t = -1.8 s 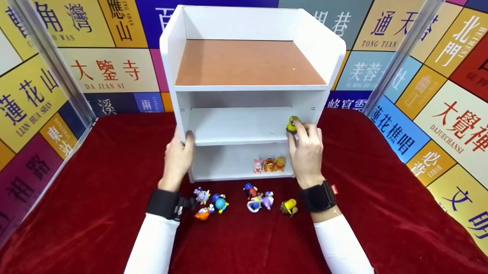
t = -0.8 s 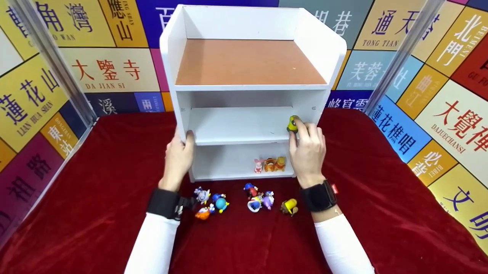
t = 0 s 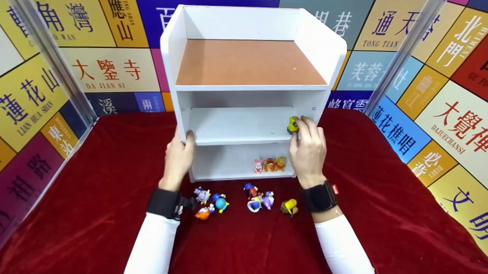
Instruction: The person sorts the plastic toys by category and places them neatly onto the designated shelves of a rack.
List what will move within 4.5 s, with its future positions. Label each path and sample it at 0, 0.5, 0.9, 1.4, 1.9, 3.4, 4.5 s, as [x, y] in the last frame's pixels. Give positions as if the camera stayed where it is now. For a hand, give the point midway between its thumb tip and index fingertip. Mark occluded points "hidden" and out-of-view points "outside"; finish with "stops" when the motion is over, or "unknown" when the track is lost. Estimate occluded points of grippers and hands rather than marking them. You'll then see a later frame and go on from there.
right hand: [300, 122] [299, 121] [299, 122] [298, 122] [298, 123] [284, 190] [290, 204]

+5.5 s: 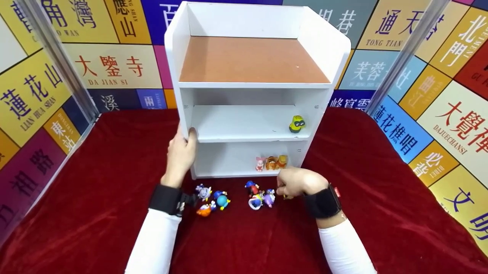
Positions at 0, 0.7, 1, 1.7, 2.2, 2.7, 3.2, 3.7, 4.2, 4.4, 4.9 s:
yellow minion toy in brown outfit: [287, 195] [276, 174] [274, 169] [268, 164] [273, 157] [278, 140] [281, 126] stops
right hand: [289, 191] [271, 176] [267, 169] [267, 165] [267, 157] [279, 135] [284, 119] [283, 117] [284, 114] [284, 116] [296, 118]

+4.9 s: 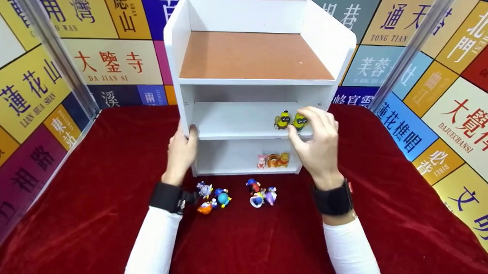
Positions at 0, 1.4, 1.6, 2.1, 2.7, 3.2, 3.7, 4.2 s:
king minion toy with crown: [257, 199] [257, 199] [256, 200] [255, 200] [256, 201] [254, 198] [250, 189] [249, 180]
right hand: [298, 116] [266, 197] [268, 197] [265, 196] [264, 198] [262, 196] [253, 186] [251, 183]

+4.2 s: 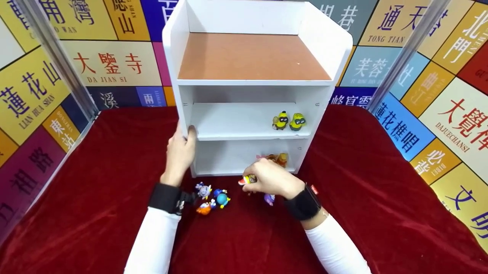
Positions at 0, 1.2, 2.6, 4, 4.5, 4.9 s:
king minion toy with crown: [248, 180] [248, 157] [262, 123] stops
right hand: [250, 183] [253, 154] [261, 117] [267, 112] [282, 121] [272, 155]

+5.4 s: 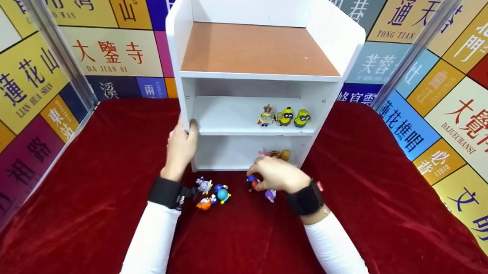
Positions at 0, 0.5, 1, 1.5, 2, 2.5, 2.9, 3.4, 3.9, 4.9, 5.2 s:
red and blue Mickey figure: [253, 183] [255, 186] [253, 183] [256, 179] [258, 173] [261, 164] [260, 157] [269, 143] [300, 109] [327, 60] [325, 59]
right hand: [257, 180] [259, 187] [258, 185] [259, 182] [258, 175] [259, 165] [257, 157] [266, 142] [300, 102] [327, 48] [326, 44]

